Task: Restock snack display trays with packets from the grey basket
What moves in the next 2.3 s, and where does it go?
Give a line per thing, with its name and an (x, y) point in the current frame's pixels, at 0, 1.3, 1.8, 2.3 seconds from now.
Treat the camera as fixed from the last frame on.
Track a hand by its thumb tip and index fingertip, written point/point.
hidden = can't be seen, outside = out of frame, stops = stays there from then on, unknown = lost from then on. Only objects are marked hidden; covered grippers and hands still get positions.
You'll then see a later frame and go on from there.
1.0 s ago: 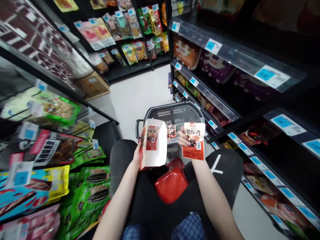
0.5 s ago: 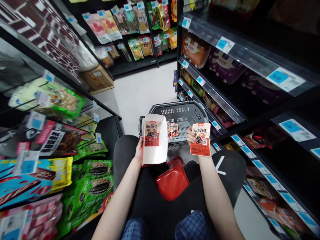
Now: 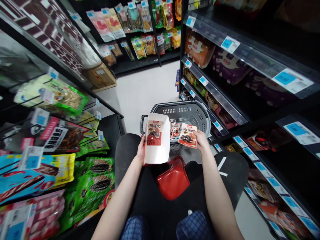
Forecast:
red and white cardboard display box: (158, 139) (167, 157) (166, 156) (165, 153)
left hand: (145, 136)/(157, 136) (162, 146)/(167, 152) (162, 144)/(166, 153) (160, 143)/(165, 150)

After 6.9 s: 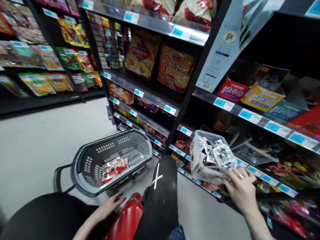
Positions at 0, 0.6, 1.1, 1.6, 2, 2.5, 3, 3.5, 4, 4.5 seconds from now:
clear plastic tub of egg packets: (212, 157) (92, 198) (81, 204) (71, 208) (66, 225) (57, 239) outside stops
white braised egg packet: hidden (99, 193) (99, 193) (99, 193) (91, 204) (81, 226) (100, 184) (66, 212) outside (51, 202)
left hand: (125, 197)/(124, 193) (66, 175)/(91, 171) (48, 189)/(83, 176) (44, 197)/(55, 182) (41, 227)/(37, 205) outside/(8, 232) (59, 239)/outside outside outside outside
right hand: (223, 173)/(224, 175) (119, 214)/(114, 223) (104, 232)/(103, 228) (107, 190)/(112, 192) (104, 196)/(107, 197) (99, 209)/(106, 210) (114, 176)/(113, 179) (85, 192)/(92, 193) (58, 223)/(69, 227) (77, 180)/(84, 184)

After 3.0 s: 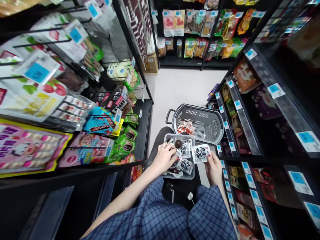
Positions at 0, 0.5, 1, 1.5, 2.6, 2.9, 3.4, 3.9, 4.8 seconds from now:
bunch of white egg packets: (174, 157) (171, 149) (172, 158) (155, 145) (172, 149) (180, 154) (169, 152) (153, 144) (166, 146)
white braised egg packet: (201, 153) (191, 156) (181, 160) (188, 145) (186, 163) (180, 167) (169, 158) hidden hidden
left hand: (177, 157)/(176, 157) (173, 147)/(170, 138) (178, 159)/(174, 158) (159, 143)/(155, 135) (179, 148)/(178, 146) (182, 154)/(183, 142) (171, 148)/(171, 141) (153, 139)/(153, 131) (166, 141)/(165, 136)
right hand: (207, 155)/(203, 154) (197, 152)/(196, 154) (185, 156)/(185, 160) (196, 142)/(195, 146) (191, 152)/(190, 157) (185, 155)/(184, 161) (192, 150)/(190, 154) (175, 153)/(178, 154) (178, 161)/(180, 166)

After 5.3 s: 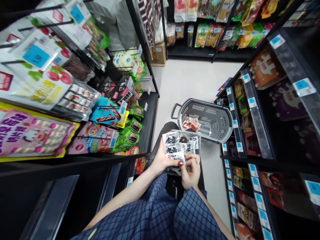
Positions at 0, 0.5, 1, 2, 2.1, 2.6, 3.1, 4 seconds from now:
bunch of white egg packets: (173, 147) (162, 145) (156, 140) (175, 162) (175, 161) (163, 145) (156, 141) (155, 143)
white braised egg packet: (176, 155) (163, 159) (158, 151) hidden hidden hidden hidden hidden
white braised egg packet: hidden (180, 149) (179, 152) (177, 148) (177, 147) (162, 135) (154, 132) hidden
left hand: (181, 163)/(171, 134) (169, 149)/(162, 131) (163, 141)/(154, 127) (184, 156)/(183, 142) (185, 156)/(186, 145) (166, 139)/(166, 134) (158, 135)/(158, 127) (157, 137)/(158, 132)
right hand: (183, 161)/(185, 168) (188, 147)/(189, 148) (183, 149)/(183, 150) (181, 145)/(175, 140) (182, 144)/(175, 137) (192, 146)/(192, 142) (188, 150)/(187, 143) (174, 147)/(174, 140)

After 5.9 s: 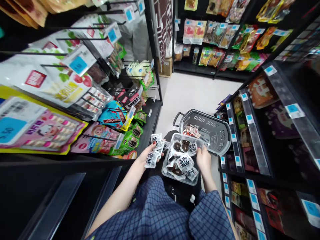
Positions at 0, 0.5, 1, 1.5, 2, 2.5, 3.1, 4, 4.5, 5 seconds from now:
clear plastic tub of egg packets: (183, 159) (178, 157) stops
bunch of white egg packets: (154, 151) (150, 149) (147, 147) (147, 151) stops
left hand: (157, 143)/(163, 140) (151, 141)/(156, 138) (147, 139)/(154, 133) (148, 143)/(155, 138) (147, 144)/(155, 138) (150, 143)/(157, 138) (151, 142)/(157, 137) (148, 143)/(156, 138) stops
right hand: (200, 148)/(199, 145) (193, 143)/(198, 137) (173, 148)/(173, 146) (186, 158)/(189, 158) (172, 141)/(172, 142) (190, 161)/(189, 163) (175, 145)/(173, 144) (171, 144)/(171, 145) (172, 142)/(172, 144) unknown

